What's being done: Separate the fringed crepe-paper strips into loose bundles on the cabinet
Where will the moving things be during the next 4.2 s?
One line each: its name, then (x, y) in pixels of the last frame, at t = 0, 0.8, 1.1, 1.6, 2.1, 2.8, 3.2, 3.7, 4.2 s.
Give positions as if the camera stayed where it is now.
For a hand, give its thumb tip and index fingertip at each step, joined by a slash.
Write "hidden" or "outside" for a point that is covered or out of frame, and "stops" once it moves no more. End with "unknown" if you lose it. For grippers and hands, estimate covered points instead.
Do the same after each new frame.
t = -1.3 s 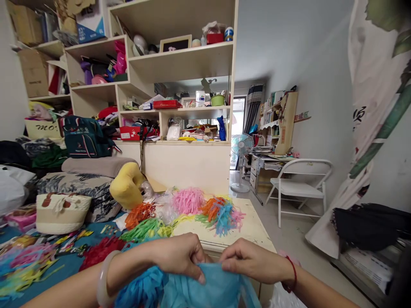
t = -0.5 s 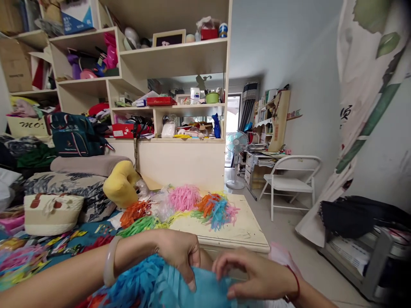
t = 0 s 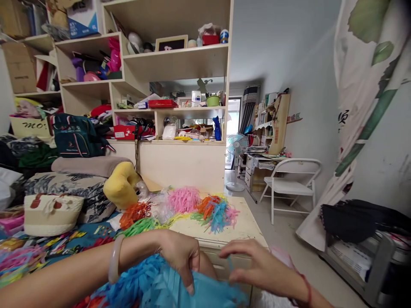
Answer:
blue fringed crepe-paper strip: (199, 292) (223, 277) (220, 274) (219, 275) (221, 288) (203, 287) (216, 278) (219, 289) (209, 300)
left hand: (191, 298)/(188, 291) (202, 261)/(205, 257) (220, 268)/(199, 271) (206, 274)/(206, 269) (194, 277)/(201, 304) outside/(214, 256) (205, 279)/(209, 305) (192, 290)/(199, 300) outside
right hand: (231, 293)/(222, 269) (232, 259)/(249, 264) (227, 257)/(246, 268) (229, 271)/(223, 269) (253, 295)/outside (214, 294)/outside (227, 278)/(219, 289) (248, 302)/outside outside

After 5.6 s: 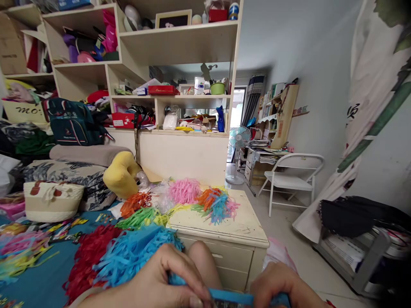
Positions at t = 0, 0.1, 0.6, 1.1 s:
blue fringed crepe-paper strip: (228, 297) (229, 298) (214, 293) (215, 276)
left hand: (207, 300)/(213, 298) (207, 302)/(213, 300) (203, 296)/outside (215, 282)/(215, 286)

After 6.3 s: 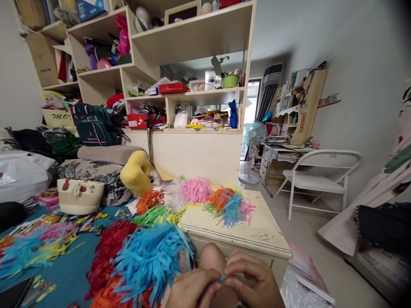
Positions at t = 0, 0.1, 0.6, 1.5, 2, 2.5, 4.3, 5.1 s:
blue fringed crepe-paper strip: (222, 279) (219, 283) (214, 280) (218, 275) (211, 231) (207, 210) (220, 197) (220, 197)
stack of red fringed crepe paper: (108, 252) (108, 252) (108, 252) (108, 252) (108, 252) (108, 252) (93, 257) (83, 258)
left hand: (215, 285)/(221, 279) (216, 285)/(221, 280) (214, 282)/(221, 275) (214, 276)/(219, 280) (217, 269)/(221, 258) (156, 221)/(157, 218) unknown
right hand: (223, 279)/(223, 280) (223, 281)/(224, 280) (225, 273)/(226, 272) (223, 275)/(223, 275) (225, 261)/(220, 267) (224, 192)/(223, 196) (128, 245)/(119, 244) (98, 252)/(95, 250)

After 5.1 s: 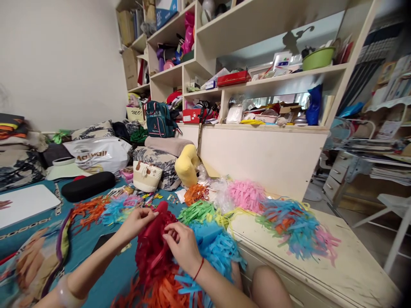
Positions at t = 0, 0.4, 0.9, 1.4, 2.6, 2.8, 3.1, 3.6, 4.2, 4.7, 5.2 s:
red fringed crepe-paper strip: hidden hidden hidden hidden hidden hidden hidden hidden hidden (170, 233) (244, 242)
stack of red fringed crepe paper: (154, 241) (154, 247) (150, 255) (150, 255) (155, 252) (154, 252) (153, 251) (151, 252) (151, 252) (158, 256) (167, 261)
left hand: (160, 214)/(146, 222) (161, 218)/(147, 227) (157, 223)/(144, 234) (157, 225)/(143, 235) (157, 249)/(156, 261) (158, 250)/(155, 257) (160, 252)/(154, 261) (155, 252)/(148, 273) (158, 252)/(159, 255) (147, 259)/(147, 261) (234, 250)/(226, 214)
right hand: (164, 239)/(161, 236) (164, 237)/(161, 239) (160, 239)/(158, 241) (160, 239)/(159, 242) (168, 241)/(168, 246) (168, 245)/(163, 239) (161, 253)/(153, 246) (163, 248)/(156, 247) (162, 248)/(156, 247) (197, 187)/(197, 190) (266, 227)/(256, 223)

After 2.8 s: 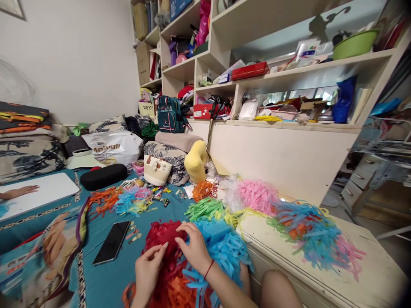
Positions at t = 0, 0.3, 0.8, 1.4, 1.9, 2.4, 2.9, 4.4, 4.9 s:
red fringed crepe-paper strip: hidden hidden hidden hidden (180, 228) (262, 247) outside outside outside
stack of red fringed crepe paper: (164, 245) (163, 244) (161, 245) (161, 244) (168, 251) (180, 264) stops
left hand: (169, 244)/(165, 250) (170, 245)/(164, 253) (165, 245)/(158, 264) (168, 245)/(168, 248) (157, 251)/(157, 253) (250, 253)/(243, 215) (344, 290)/outside outside outside
right hand: (177, 239)/(173, 233) (171, 246)/(163, 239) (172, 242)/(166, 240) (171, 242)/(166, 240) (208, 185)/(207, 187) (289, 234)/(277, 228) outside/(377, 280) unknown

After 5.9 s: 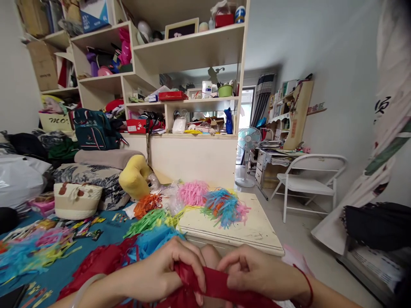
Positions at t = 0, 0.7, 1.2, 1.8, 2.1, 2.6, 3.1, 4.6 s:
red fringed crepe-paper strip: (216, 284) (219, 275) (222, 281) (211, 283) (218, 283) (224, 283) (226, 294) (206, 267)
left hand: (197, 279)/(208, 304) (212, 272)/(219, 286) (200, 282)/(210, 301) (186, 294)/(209, 296) (222, 286)/(229, 303) (212, 281)/(225, 284) (206, 306)/(215, 307) (204, 271)/(201, 271)
right hand: (227, 278)/(220, 283) (231, 273)/(221, 277) (251, 297)/outside (225, 289)/outside (227, 289)/outside (243, 291)/(228, 294) outside (209, 259)/(219, 277)

